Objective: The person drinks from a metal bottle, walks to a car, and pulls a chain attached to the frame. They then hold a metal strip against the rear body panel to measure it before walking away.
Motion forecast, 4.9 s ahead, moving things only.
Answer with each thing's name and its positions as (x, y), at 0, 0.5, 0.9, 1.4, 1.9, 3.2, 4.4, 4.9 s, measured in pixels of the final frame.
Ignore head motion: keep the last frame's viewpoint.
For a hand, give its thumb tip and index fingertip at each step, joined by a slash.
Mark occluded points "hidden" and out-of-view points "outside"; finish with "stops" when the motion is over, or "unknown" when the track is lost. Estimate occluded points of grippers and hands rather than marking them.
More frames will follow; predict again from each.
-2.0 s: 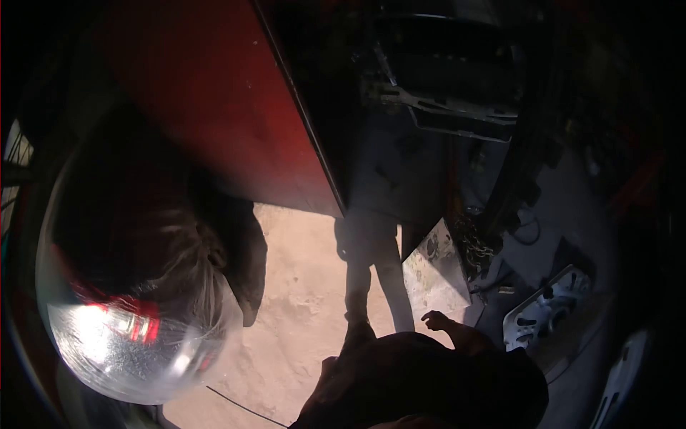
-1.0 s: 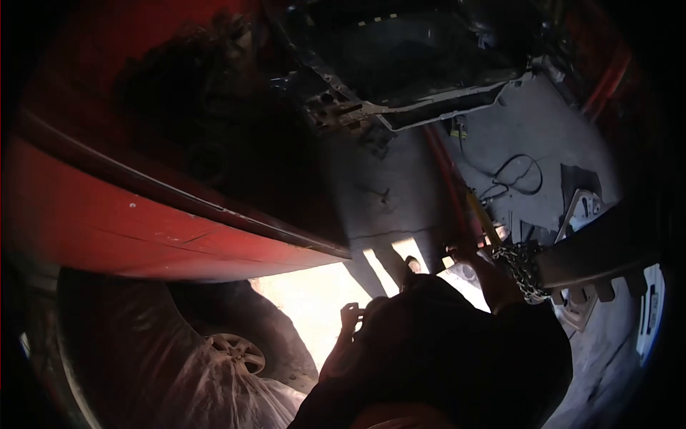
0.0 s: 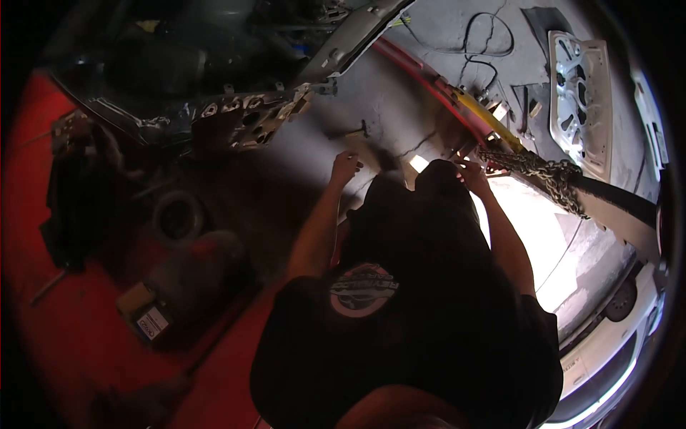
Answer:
left hand: (357, 156)/(358, 155) (364, 169)/(366, 170) (364, 125)/(368, 123) (166, 105)/(156, 94) (118, 101)/(103, 112) (125, 98)/(113, 103) (121, 100)/(115, 103) (126, 99)/(122, 103)
right hand: (462, 169)/(457, 162) (471, 160)/(465, 158) (447, 65)/(442, 68) (335, 23)/(330, 28) (299, 31)/(294, 33) (357, 47)/(360, 46) outside outside

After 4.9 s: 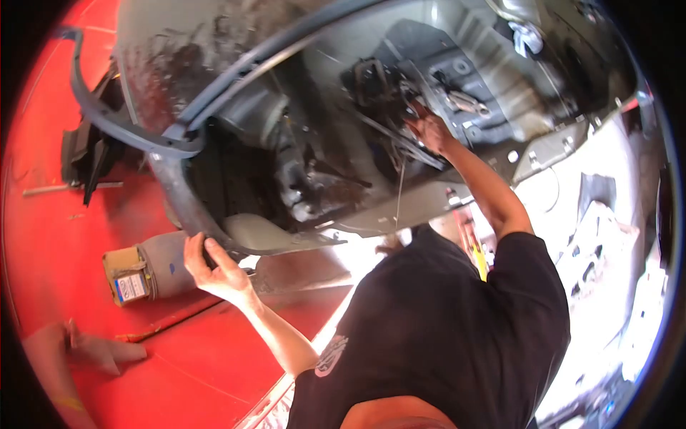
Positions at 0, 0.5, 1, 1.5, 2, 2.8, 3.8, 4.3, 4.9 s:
small steel ruler: hidden hidden hidden hidden hidden hidden hidden (381, 153) (209, 303)
left hand: (208, 242)/(201, 236) (214, 239)/(206, 232) (215, 243)/(208, 236) (208, 238)/(186, 233) (213, 212)/(190, 220) (207, 225)/(187, 224) (202, 230)/(179, 229) (235, 267)/(214, 243) (223, 291)/(219, 277)
right hand: (408, 125)/(406, 119) (413, 142)/(405, 132) (392, 171)/(394, 153) (383, 113)/(378, 112) (390, 160)/(389, 157) (441, 101)/(441, 102) (416, 95)/(416, 97) (389, 137)/(390, 130) (203, 298)/(188, 297)

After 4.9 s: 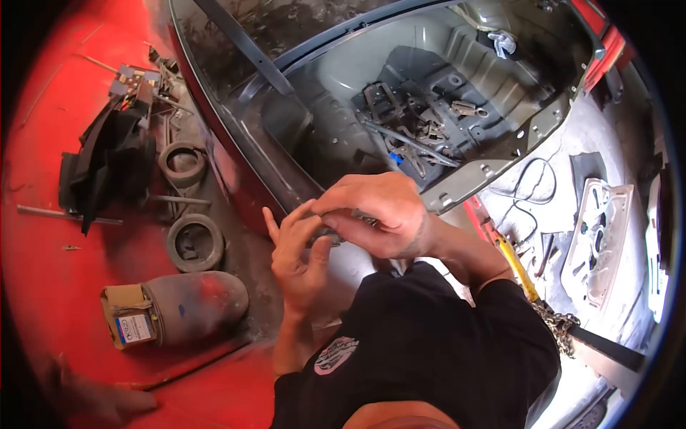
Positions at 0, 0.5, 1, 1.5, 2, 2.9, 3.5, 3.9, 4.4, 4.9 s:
small steel ruler: (348, 217) (252, 247) (143, 132) (167, 38) outside outside stops
left hand: (332, 236)/(326, 218) (277, 246)/(270, 237) (144, 141)/(149, 132) (169, 34)/(170, 31) outside outside outside outside stops
right hand: (332, 219)/(318, 208) (234, 237)/(223, 226) (223, 193)/(220, 168) (219, 196)/(214, 177) (235, 181)/(237, 169) (243, 177)/(249, 166) stops

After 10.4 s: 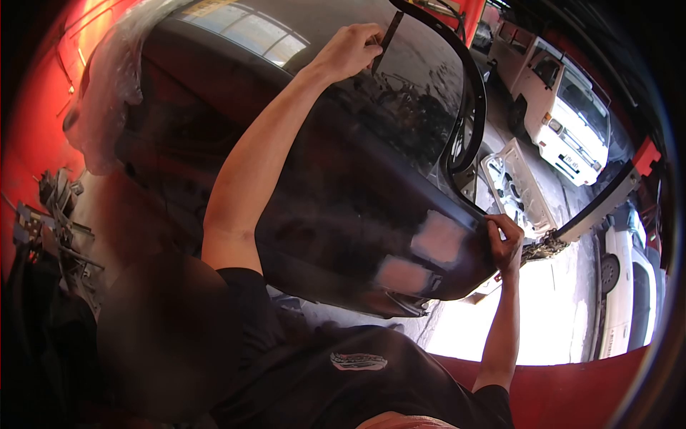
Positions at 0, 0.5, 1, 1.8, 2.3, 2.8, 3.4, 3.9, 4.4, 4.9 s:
small steel ruler: (386, 42) (387, 42) (387, 42) (387, 42) (386, 42) (386, 42) (386, 43) (385, 42) (375, 37) (347, 60)
left hand: (381, 48)/(381, 44) (382, 48)/(382, 45) (381, 49)/(383, 45) (385, 50)/(385, 49) (383, 49)/(385, 48) (384, 49)/(385, 48) (385, 49)/(386, 48) (384, 50)/(385, 48) (376, 44)/(372, 43) (347, 59)/(341, 53)
right hand: (494, 223)/(490, 217) (494, 223)/(490, 217) (494, 223)/(490, 217) (495, 224)/(493, 219) (495, 223)/(494, 219) (496, 224)/(494, 219) (497, 225)/(496, 221) (496, 225)/(495, 221) (502, 220)/(497, 212) (471, 108)/(466, 93)

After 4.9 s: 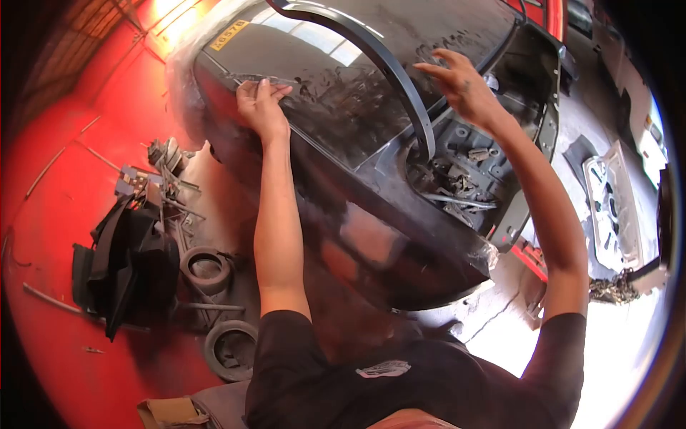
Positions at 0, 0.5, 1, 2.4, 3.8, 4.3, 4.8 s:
small steel ruler: (266, 80) (263, 81) (267, 76) (274, 83) (289, 61) (308, 46) (313, 43)
left hand: (264, 81)/(259, 78) (262, 82)/(259, 78) (271, 80)/(269, 76) (271, 80)/(269, 79) (286, 62)/(287, 55) (309, 52)/(314, 49) (312, 51)/(317, 47)
right hand: (438, 81)/(423, 65) (354, 71)/(309, 74) (364, 70)/(337, 63) (457, 8)/(440, 1) (517, 131)/(507, 106) (440, 230)/(449, 192) (442, 226)/(448, 197)

